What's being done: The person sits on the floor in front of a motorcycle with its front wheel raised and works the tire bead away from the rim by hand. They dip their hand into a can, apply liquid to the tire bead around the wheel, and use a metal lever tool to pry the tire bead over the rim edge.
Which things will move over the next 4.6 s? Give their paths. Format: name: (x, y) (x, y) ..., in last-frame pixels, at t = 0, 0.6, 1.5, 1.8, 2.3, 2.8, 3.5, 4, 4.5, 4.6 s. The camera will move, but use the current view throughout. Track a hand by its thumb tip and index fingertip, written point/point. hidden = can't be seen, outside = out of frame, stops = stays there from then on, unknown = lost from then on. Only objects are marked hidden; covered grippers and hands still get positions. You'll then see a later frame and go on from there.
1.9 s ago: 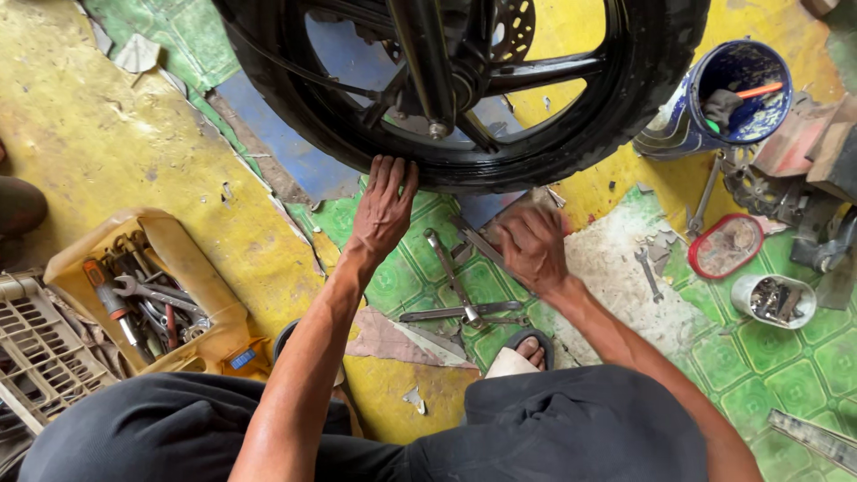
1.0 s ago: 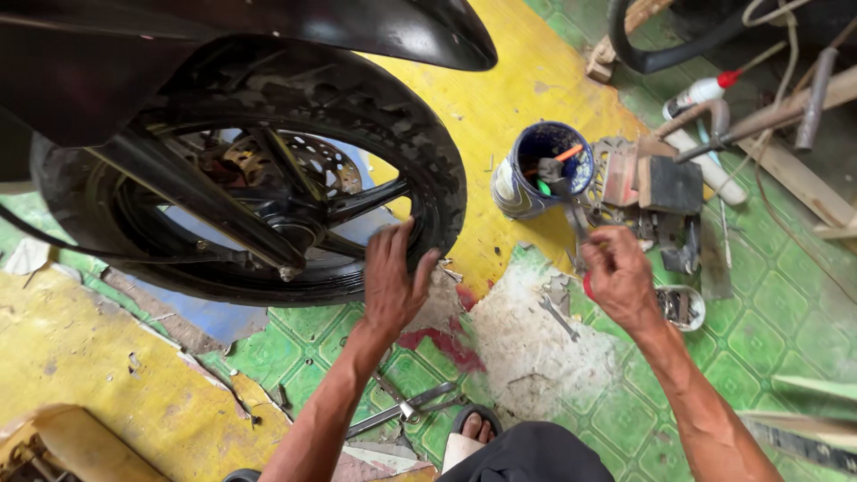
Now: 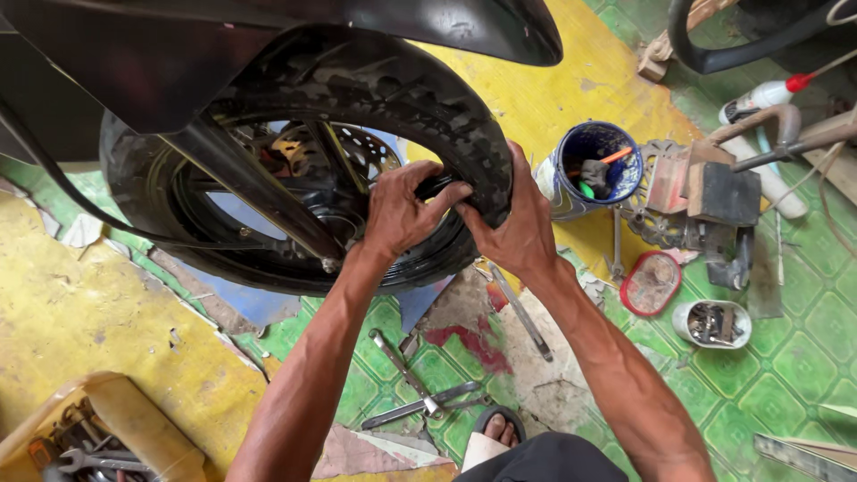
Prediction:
black motorcycle wheel with tire: (311, 167) (322, 167) (318, 168) (314, 181) (319, 190) (334, 208) (308, 170) (296, 163) (301, 166) (308, 168)
flat steel tire lever: (420, 406) (420, 406) (420, 406) (420, 406) (420, 406) (416, 409) (519, 357) (538, 326) (524, 314) (520, 310)
left hand: (467, 188)/(443, 172) (459, 162)/(442, 148) (450, 258)/(443, 217) (454, 252)/(441, 217) (453, 250)/(438, 213) (450, 249)/(439, 210) (445, 254)/(432, 223) (444, 252)/(433, 223) (449, 253)/(435, 226) (451, 251)/(438, 225)
right hand: (459, 202)/(504, 136) (471, 186)/(514, 108) (488, 222)/(525, 168) (523, 314)/(540, 311) (520, 309)/(533, 312) (473, 400)/(462, 385) (533, 341)/(538, 340) (552, 270)/(534, 271) (599, 166)/(594, 163) (579, 161)/(579, 163)

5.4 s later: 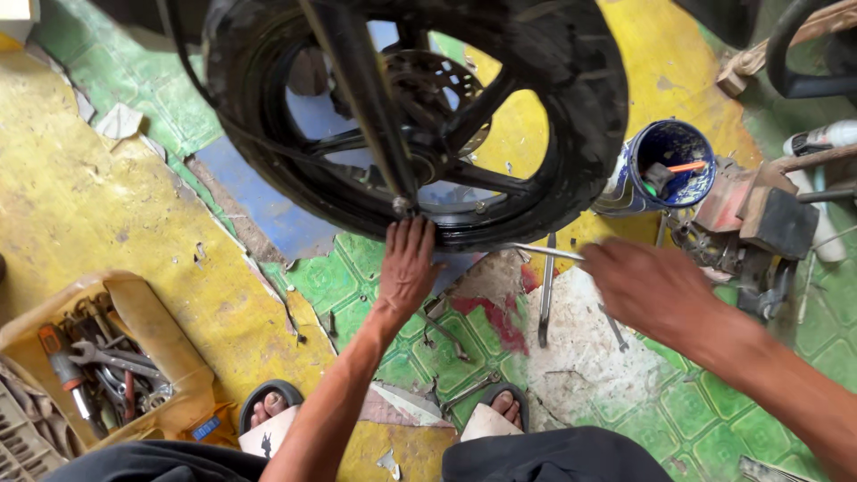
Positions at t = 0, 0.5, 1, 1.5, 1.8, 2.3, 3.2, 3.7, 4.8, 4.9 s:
black motorcycle wheel with tire: (418, 114) (460, 113) (455, 109) (448, 111) (447, 106) (456, 108) (489, 112) (469, 115) (443, 128) (444, 132)
flat steel tire lever: (569, 256) (497, 223) (501, 220) (502, 218) (509, 215) (492, 280) (453, 233) (466, 282) (488, 261) (492, 259)
left hand: (441, 261)/(432, 221) (443, 247)/(450, 233) (408, 241)/(416, 216) (398, 234)/(404, 224) (397, 238)/(404, 226) (444, 244)/(437, 208) (468, 238)/(474, 203) (443, 249)/(447, 217) (446, 237)/(449, 202) (449, 238)/(451, 204)
right hand: (603, 274)/(591, 254) (542, 224)/(539, 217) (539, 222)/(533, 211) (529, 212)/(529, 206) (523, 212)/(522, 204) (502, 266)/(502, 248) (508, 251)/(513, 250) (487, 287)/(488, 278) (506, 273)/(505, 256) (512, 271)/(509, 254)

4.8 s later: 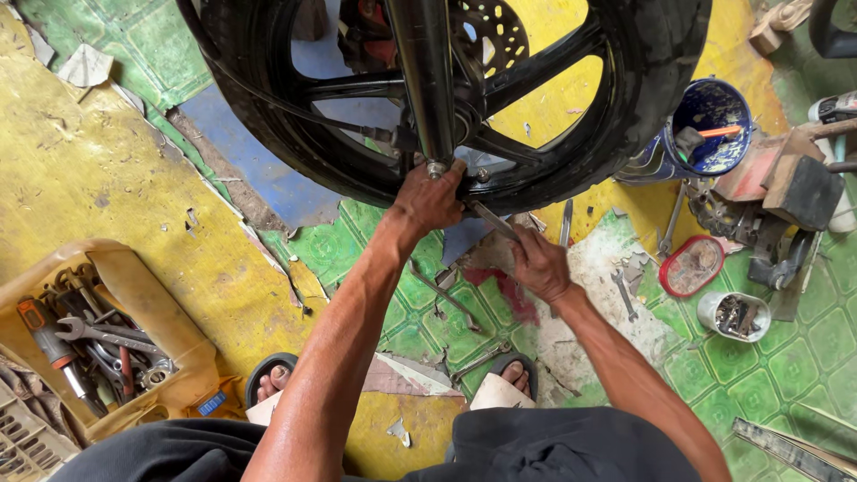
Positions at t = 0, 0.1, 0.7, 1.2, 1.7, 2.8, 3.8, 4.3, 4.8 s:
black motorcycle wheel with tire: (455, 83) (456, 87) (471, 73) (484, 70) (496, 77) (507, 89) (467, 93) stops
flat steel tire lever: (509, 233) (515, 232) (583, 211) (624, 129) (579, 134) (577, 236) (513, 276) (578, 200) (549, 196)
left hand: (455, 204)/(459, 166) (459, 204)/(461, 167) (418, 201)/(419, 170) (422, 200)/(426, 170) (420, 196)/(426, 165) (410, 187)/(423, 168) (431, 206)/(432, 192) (441, 212)/(433, 192) (457, 215)/(449, 184)
right hand: (515, 242)/(516, 224) (523, 240)/(520, 222) (603, 227)/(590, 205) (601, 156)/(623, 156) (594, 144)/(600, 142) (558, 225)/(558, 226) (516, 289)/(515, 257) (578, 211)/(579, 186) (542, 190)/(548, 159)

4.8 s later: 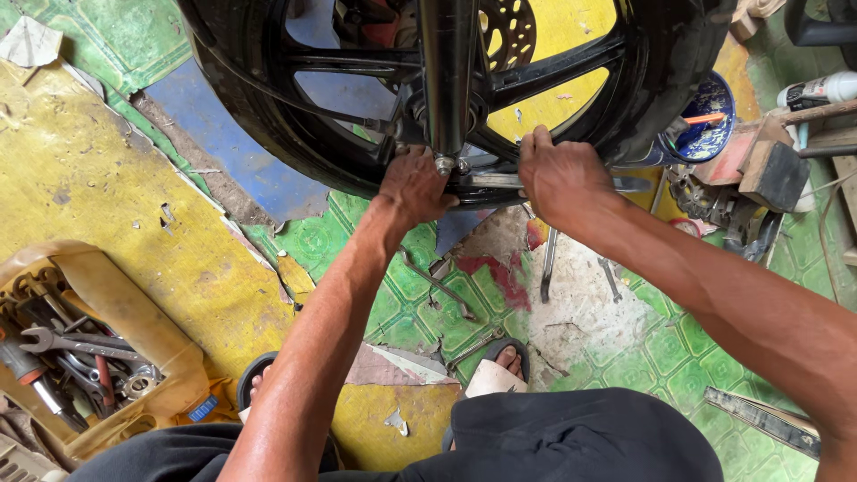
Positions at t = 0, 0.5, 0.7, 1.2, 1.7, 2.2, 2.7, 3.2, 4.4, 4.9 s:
black motorcycle wheel with tire: (455, 74) (464, 85) (467, 89) (476, 94) (484, 87) (483, 83) (499, 83) (498, 85) (439, 84) (392, 75)
flat steel tire lever: (542, 182) (516, 182) (513, 184) (508, 184) (581, 175) (590, 150) (574, 132) (570, 196) (527, 219) (508, 222)
left hand: (448, 203)/(438, 172) (440, 207)/(437, 158) (436, 203)/(433, 161) (432, 200)/(425, 160) (436, 199)/(428, 153) (439, 203)/(434, 154) (439, 202)/(433, 157) (440, 203)/(436, 153) (435, 208)/(427, 159) (466, 203)/(458, 157)
right hand: (535, 177)/(540, 145) (497, 200)/(522, 154) (488, 202)/(518, 150) (486, 201)/(512, 156) (574, 189)/(590, 173) (583, 152)/(585, 156) (558, 148)/(573, 154) (569, 217)/(569, 204) (523, 223)/(530, 224) (505, 233)/(511, 232)

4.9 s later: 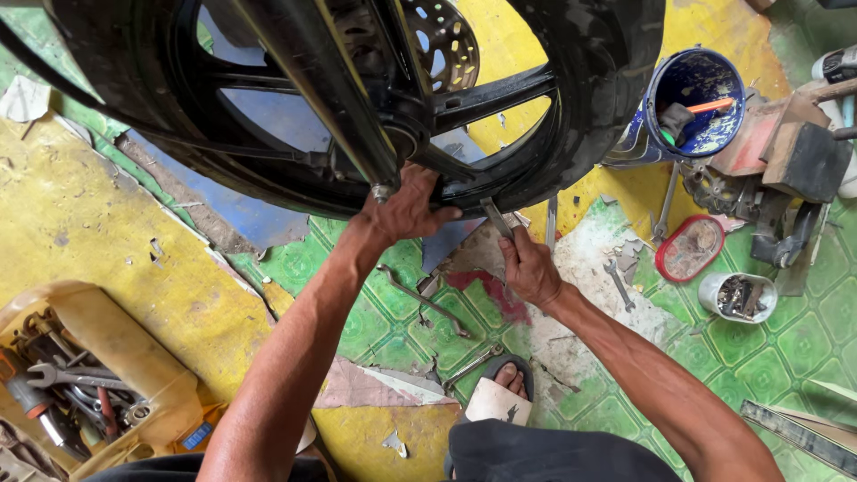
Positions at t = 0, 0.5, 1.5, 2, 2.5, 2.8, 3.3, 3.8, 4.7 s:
black motorcycle wheel with tire: (368, 91) (372, 95) (459, 83) (484, 79) (488, 86) (487, 91) (468, 98) (455, 96) (421, 92)
flat steel tire lever: (506, 230) (530, 225) (554, 158) (523, 172) (536, 208) (513, 266) (490, 266) (503, 241) (514, 219)
left hand: (456, 215)/(446, 167) (446, 214)/(438, 161) (400, 212)/(387, 178) (392, 215)/(386, 180) (388, 210)/(382, 178) (382, 210)/(376, 184) (381, 206)/(361, 182) (378, 212)/(362, 180) (369, 209)/(355, 173)
right hand: (503, 242)/(510, 240) (532, 240)/(547, 230) (551, 175)/(552, 162) (519, 176)/(533, 175) (544, 226)/(544, 206) (504, 263)/(514, 232) (490, 260)/(498, 237) (504, 247)/(509, 224) (522, 232)/(519, 211)

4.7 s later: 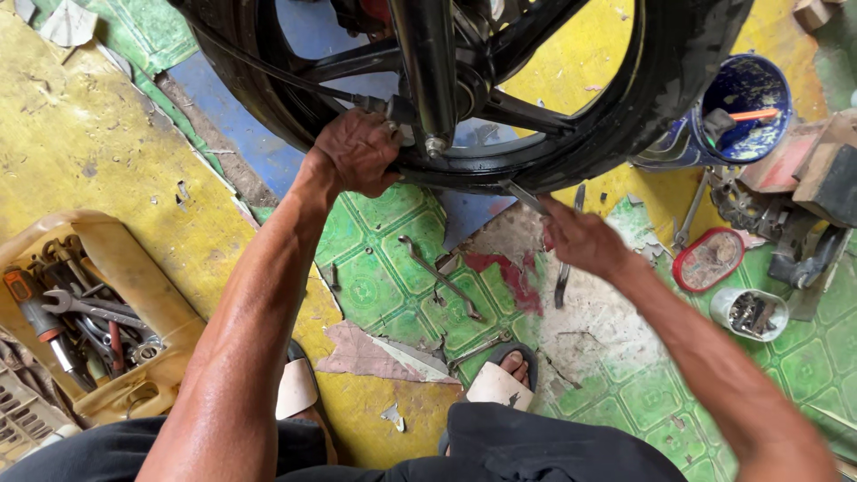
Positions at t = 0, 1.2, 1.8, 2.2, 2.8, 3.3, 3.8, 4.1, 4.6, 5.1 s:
black motorcycle wheel with tire: (462, 70) (428, 28) (472, 33) (465, 44) (486, 50) (488, 59) (505, 66) (508, 64) (515, 67) (509, 67)
flat steel tire lever: (538, 209) (506, 246) (525, 255) (525, 255) (515, 261) (520, 278) stops
left hand: (394, 181)/(385, 144) (397, 177)/(395, 130) (309, 91)/(269, 60) (283, 55)/(223, 20) (479, 217)/(470, 182) (485, 202)/(477, 170) (495, 206)/(491, 185) (495, 212)/(490, 187) (500, 213)/(489, 189) (482, 203)/(483, 182)
right hand: (543, 224)/(543, 202) (524, 245)/(528, 236) (597, 95)/(688, 46) (548, 180)/(587, 159) (535, 282)/(529, 262) (546, 215)/(532, 169) (548, 222)/(535, 183) (541, 212)/(530, 188) (526, 201)/(525, 188) (507, 209)/(495, 183)

